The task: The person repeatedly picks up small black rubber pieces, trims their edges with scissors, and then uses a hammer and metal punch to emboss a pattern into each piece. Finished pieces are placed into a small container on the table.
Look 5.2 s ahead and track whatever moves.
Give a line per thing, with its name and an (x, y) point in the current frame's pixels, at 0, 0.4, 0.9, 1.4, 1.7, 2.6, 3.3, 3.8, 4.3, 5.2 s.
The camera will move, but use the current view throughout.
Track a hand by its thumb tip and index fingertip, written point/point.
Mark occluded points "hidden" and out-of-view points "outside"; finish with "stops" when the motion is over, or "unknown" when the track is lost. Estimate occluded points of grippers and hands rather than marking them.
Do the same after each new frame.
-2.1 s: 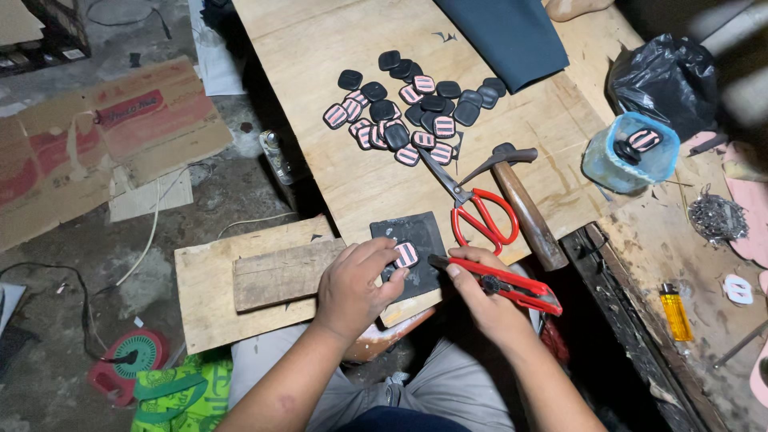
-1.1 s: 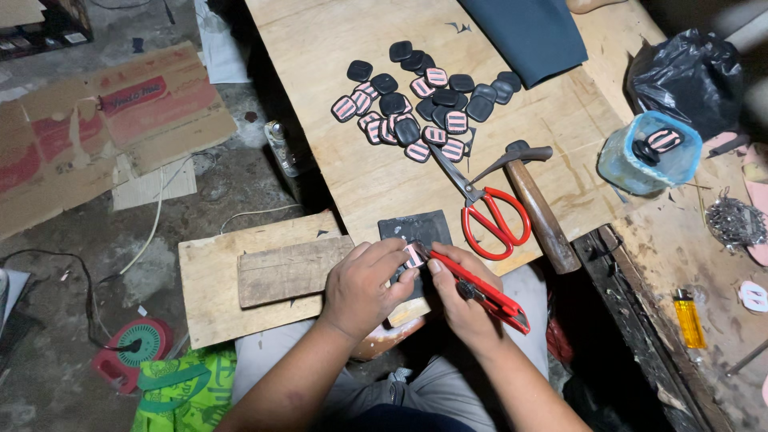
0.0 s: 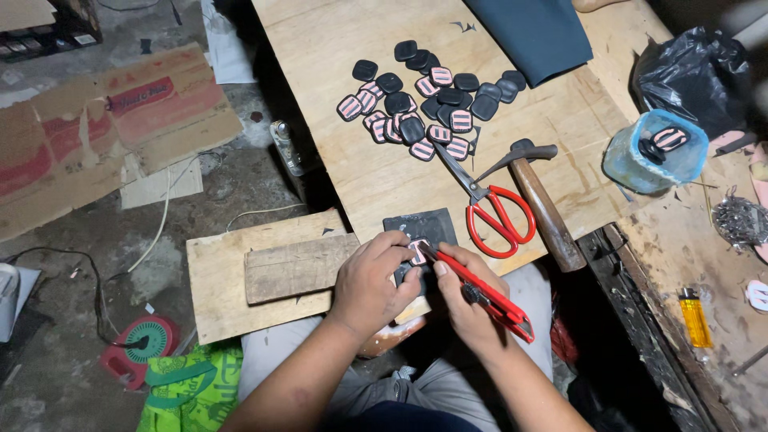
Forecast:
red utility knife: (480, 293) (470, 297) (462, 308) (485, 304) (485, 309) (583, 139) (576, 165) stops
red-handled scissors: (481, 198) (481, 198) (481, 198) (481, 198) (481, 198) (481, 198) (478, 198) (440, 341) (438, 343) (433, 347)
black rubber piece with pink-striped face: (419, 252) (420, 251) (421, 251) (426, 252) (427, 252) (400, 279) (383, 272) (372, 259) (377, 267) (378, 275)
left hand: (415, 273)/(410, 255) (416, 272)/(409, 256) (416, 268)/(410, 252) (418, 255)/(408, 231) (414, 252)/(415, 237) (394, 278)/(394, 266) (374, 276)/(375, 258) (360, 257)/(362, 246) (363, 262)/(369, 253) (363, 268)/(375, 261)
right hand: (441, 265)/(445, 246) (431, 269)/(438, 248) (429, 280)/(434, 263) (441, 280)/(443, 259) (441, 287)/(442, 266) (557, 173)/(580, 169) (483, 226)/(498, 203) (434, 361)/(424, 338) (454, 345)/(421, 355) (434, 362)/(433, 363)

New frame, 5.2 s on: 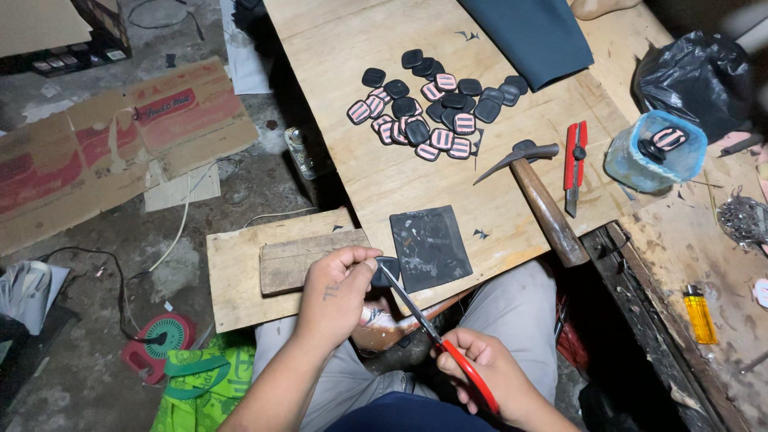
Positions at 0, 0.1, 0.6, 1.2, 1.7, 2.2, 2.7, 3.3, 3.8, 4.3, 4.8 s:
black rubber piece with pink-striped face: (385, 271) (385, 271) (391, 259) (396, 257) (387, 268) (387, 269) (380, 264) (375, 266) (378, 270) stops
left hand: (371, 264)/(382, 258) (371, 265)/(383, 260) (384, 267)/(387, 258) (373, 257)/(387, 262) (372, 256)/(384, 276) (370, 261)/(382, 278) (376, 268)/(377, 243) (371, 275)/(372, 263) stops
right hand: (440, 357)/(439, 359) (439, 360)/(440, 363) (456, 352)/(433, 358) (478, 339)/(432, 363) (447, 359)/(447, 356) (445, 358)/(448, 361) (442, 369)/(441, 353) (429, 368)/(435, 341) (426, 369)/(427, 346) (424, 367)/(429, 352) (433, 364)/(435, 345)

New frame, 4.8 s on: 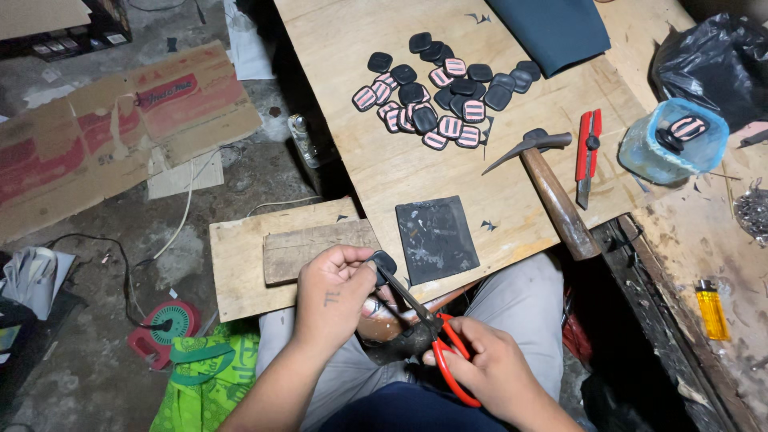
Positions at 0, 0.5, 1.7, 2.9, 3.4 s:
red-handled scissors: (434, 326) (432, 327) (436, 342) (443, 335) (448, 338)
right hand: (437, 355)/(440, 337) (436, 356)/(438, 337) (434, 374)/(429, 347) (457, 344)/(432, 353) (448, 351)/(442, 354)

